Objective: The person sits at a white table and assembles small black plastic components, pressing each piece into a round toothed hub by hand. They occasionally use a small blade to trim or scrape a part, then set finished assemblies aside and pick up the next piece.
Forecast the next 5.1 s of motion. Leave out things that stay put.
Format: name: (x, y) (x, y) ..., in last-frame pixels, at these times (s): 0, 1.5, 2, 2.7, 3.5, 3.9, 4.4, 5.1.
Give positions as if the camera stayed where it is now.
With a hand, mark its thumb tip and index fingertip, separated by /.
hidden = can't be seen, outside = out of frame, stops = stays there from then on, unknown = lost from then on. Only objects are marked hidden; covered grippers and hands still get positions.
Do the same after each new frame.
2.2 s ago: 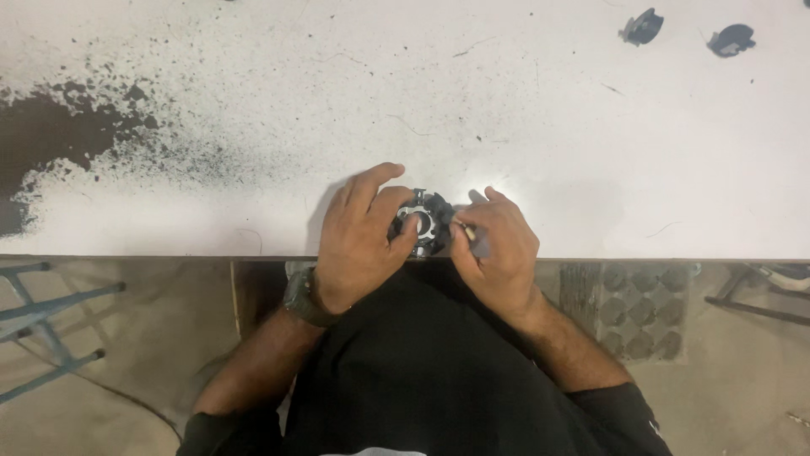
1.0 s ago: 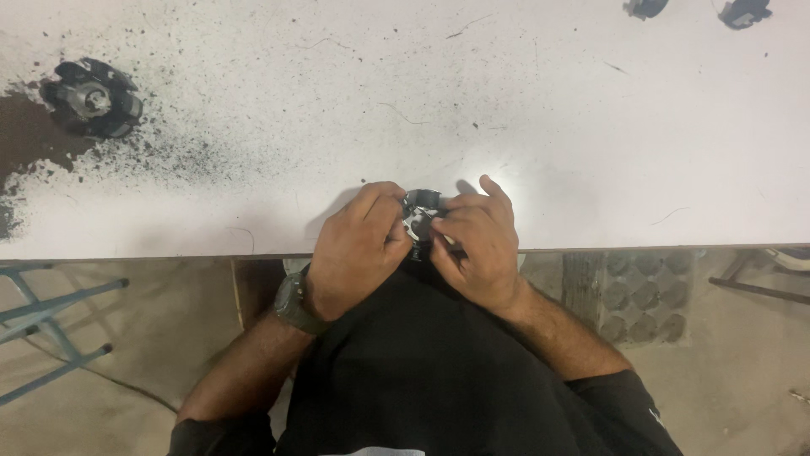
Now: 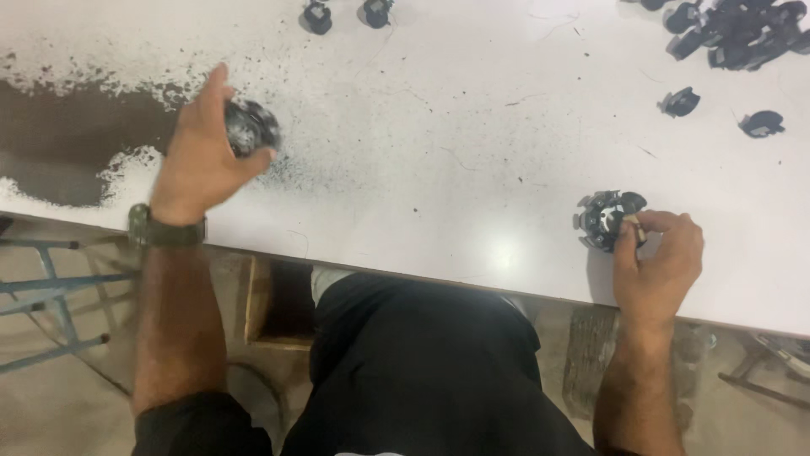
round toothed hub with metal center: (611, 222) (643, 204) stops
round toothed hub with metal center: (248, 130) (444, 240) (446, 244) (447, 246) (446, 246) (445, 246) (445, 245) (450, 251)
small blade with taped handle: (634, 224) (482, 242) (478, 264) (477, 261) (487, 265) (483, 255) (481, 251) (472, 263)
left hand: (274, 147)/(212, 59) (422, 257)/(417, 234) (445, 246)/(444, 232) (447, 246)/(443, 241) (440, 238)/(433, 224) (439, 234)/(439, 221) (435, 242)/(440, 229) (435, 245)/(439, 231)
right hand: (628, 228)/(641, 227) (474, 246)/(483, 231) (469, 260)/(475, 249) (469, 257)/(474, 246) (477, 255)/(485, 248) (472, 250)/(483, 242) (471, 248)/(478, 239) (459, 259)/(466, 251)

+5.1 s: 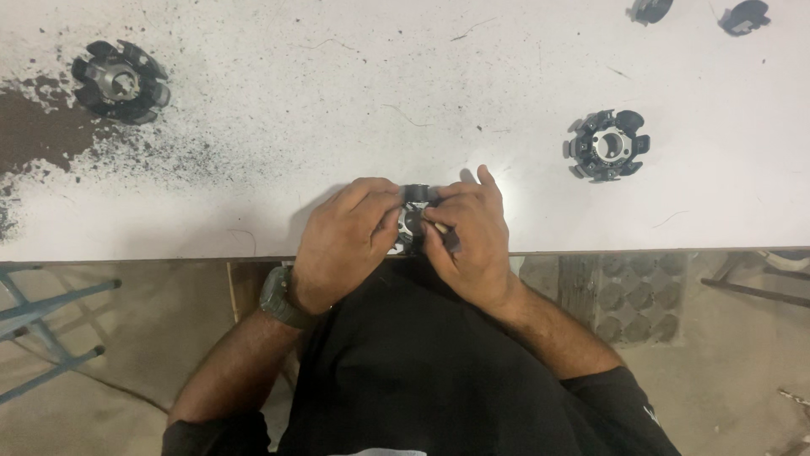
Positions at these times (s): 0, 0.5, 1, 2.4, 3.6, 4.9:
round toothed hub with metal center: (409, 220) (408, 220) (531, 170) (578, 150) stops
round toothed hub with metal center: (121, 84) (121, 84) (111, 73) (405, 208) stops
small blade with taped handle: (438, 227) (437, 230) (558, 170) (451, 204) (442, 220) (464, 212)
left hand: (394, 214)/(396, 198) (399, 219)/(395, 207) (170, 81)/(43, 24) (409, 216)/(396, 209) (406, 216)/(404, 204) (396, 201)/(388, 177)
right hand: (424, 224)/(429, 216) (424, 222)/(425, 214) (546, 170)/(557, 161) (440, 202)/(445, 187) (434, 219)/(437, 205) (453, 206)/(460, 197)

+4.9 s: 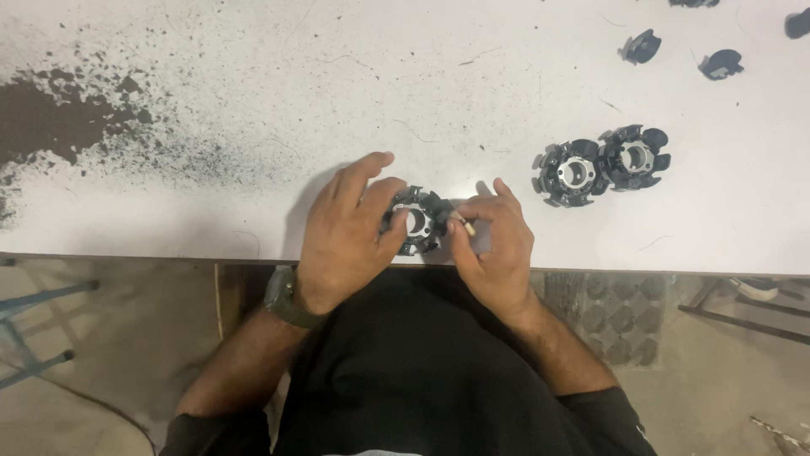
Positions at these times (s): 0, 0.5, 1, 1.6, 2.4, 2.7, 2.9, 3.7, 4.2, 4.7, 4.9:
round toothed hub with metal center: (634, 157) (634, 157) (634, 157) (634, 157) (634, 157) (634, 157) (659, 167) hidden hidden hidden hidden
round toothed hub with metal center: (573, 174) (573, 174) (573, 174) (573, 174) (589, 174) (618, 165) (677, 161) hidden hidden hidden hidden
round toothed hub with metal center: (415, 220) (413, 226) (416, 229) (414, 232) (580, 163) (610, 153) (669, 155) hidden hidden hidden hidden
small blade with taped handle: (466, 227) (449, 215) (443, 233) (434, 234) (647, 235) (673, 251) (672, 250) (712, 224) (551, 179) (552, 171) (525, 186)
small black plastic coil: hidden hidden hidden hidden outside outside outside outside outside (372, 36) (412, 107)
left hand: (401, 213)/(395, 189) (411, 226)/(414, 205) (404, 212)/(401, 204) (402, 226)/(396, 219) (592, 215)/(619, 137) (609, 204)/(647, 124) (669, 201)/(723, 133) (342, 241)/(335, 227) outside (387, 84)/(381, 44) (427, 166)/(428, 120)
right hand: (455, 220)/(463, 212) (439, 217)/(443, 205) (431, 231)/(436, 221) (427, 235)/(428, 224) (642, 240)/(671, 239) (668, 256)/(694, 258) (662, 254)/(686, 260) (697, 238)/(723, 230) (554, 188)/(564, 172) (553, 180)/(567, 166) (528, 194)/(539, 176)

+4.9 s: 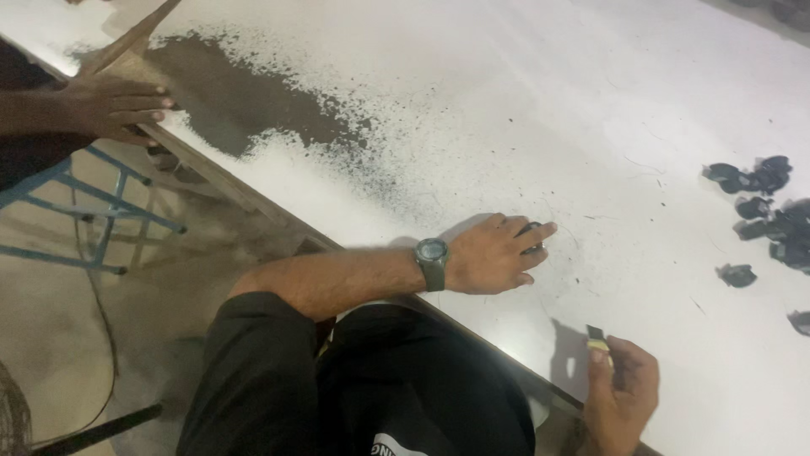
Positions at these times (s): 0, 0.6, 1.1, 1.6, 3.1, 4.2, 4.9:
small blade with taped handle: (597, 343) (574, 340) (519, 323) (527, 331) (503, 371) (539, 343) (525, 331)
small black plastic coil: hidden (476, 266) (496, 329) (502, 333) (504, 334) (505, 325) (508, 338)
small black plastic coil: (532, 236) (552, 243) stops
left hand: (526, 282)/(541, 250) (484, 282)/(478, 256) (505, 347)/(502, 315) (480, 342)/(481, 337) (490, 336)/(493, 329) (484, 330)/(489, 322) (478, 338)/(482, 332)
right hand: (598, 351)/(614, 342) (573, 356)/(573, 348) (489, 349)/(513, 326) (492, 347)/(518, 335) (496, 361)/(508, 356) (536, 362)/(533, 342) (494, 351)/(518, 337)

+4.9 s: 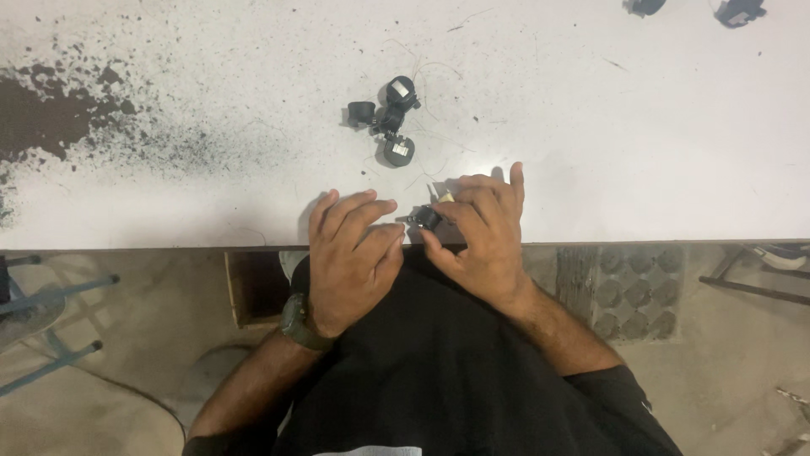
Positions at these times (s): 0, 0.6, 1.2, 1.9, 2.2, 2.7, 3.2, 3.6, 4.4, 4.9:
small blade with taped handle: (444, 196) (439, 204) (435, 206) (447, 240) (444, 260) (498, 194) (442, 193) (441, 200) (434, 251) (433, 253)
small black plastic coil: (427, 218) (420, 229) (421, 230) (425, 228) (427, 227) (527, 131) stops
small black plastic coil: (399, 151) (399, 151) (399, 151) (399, 151) (399, 151) (399, 151) (403, 214) (410, 215) (411, 220) (411, 222)
left hand: (399, 236)/(398, 229) (406, 226)/(404, 219) (408, 245)/(410, 236) (410, 242)/(400, 238) (414, 243)/(406, 237) (408, 181)/(374, 164) (413, 230)/(396, 205) (411, 240)/(413, 225) (399, 241)/(395, 230) (399, 239)/(398, 237)
right hand: (426, 234)/(439, 209) (421, 242)/(432, 219) (416, 246)/(427, 221) (439, 252)/(443, 242) (437, 256)/(441, 247) (494, 200)/(501, 190) (423, 244)/(427, 206) (420, 240)/(430, 212) (429, 251)/(433, 238) (421, 247)/(425, 240)

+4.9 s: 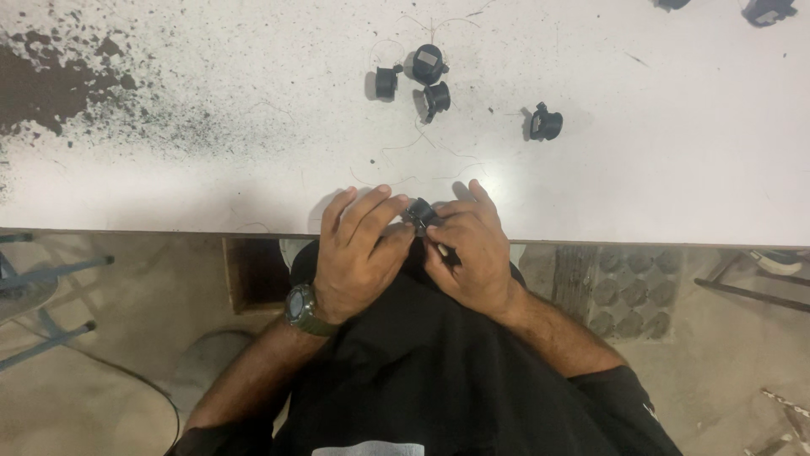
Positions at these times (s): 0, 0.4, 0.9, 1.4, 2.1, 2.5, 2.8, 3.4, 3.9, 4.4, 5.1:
small blade with taped handle: (440, 247) (439, 248) (440, 249) (462, 206) (438, 200) (435, 205) (444, 200) (447, 257) (449, 259) (458, 244) (461, 199)
small black plastic coil: (420, 214) (420, 214) (421, 214) (420, 208) (416, 221) (420, 229) (419, 225) (429, 225) (433, 226) (447, 221) (532, 139)
small black plastic coil: (435, 99) (435, 99) (435, 99) (435, 99) (435, 99) (435, 99) (435, 99) (435, 99) (435, 99) (435, 99) (414, 196)
left hand: (406, 231)/(405, 229) (405, 228)/(403, 221) (409, 228)/(408, 222) (409, 226)/(397, 204) (394, 232)/(392, 229) (404, 232)/(401, 223) (397, 233)/(390, 228) (414, 239)/(403, 236) (418, 242)/(408, 241) (433, 232)/(424, 228) (411, 213)/(402, 202)
right hand: (428, 240)/(434, 233) (429, 242)/(435, 235) (432, 240)/(435, 241) (449, 225)/(443, 217) (418, 242)/(431, 215) (421, 250)/(432, 222) (428, 246)/(435, 217) (438, 253)/(442, 244) (441, 255)/(447, 248) (452, 247)/(454, 239) (466, 226)/(457, 214)

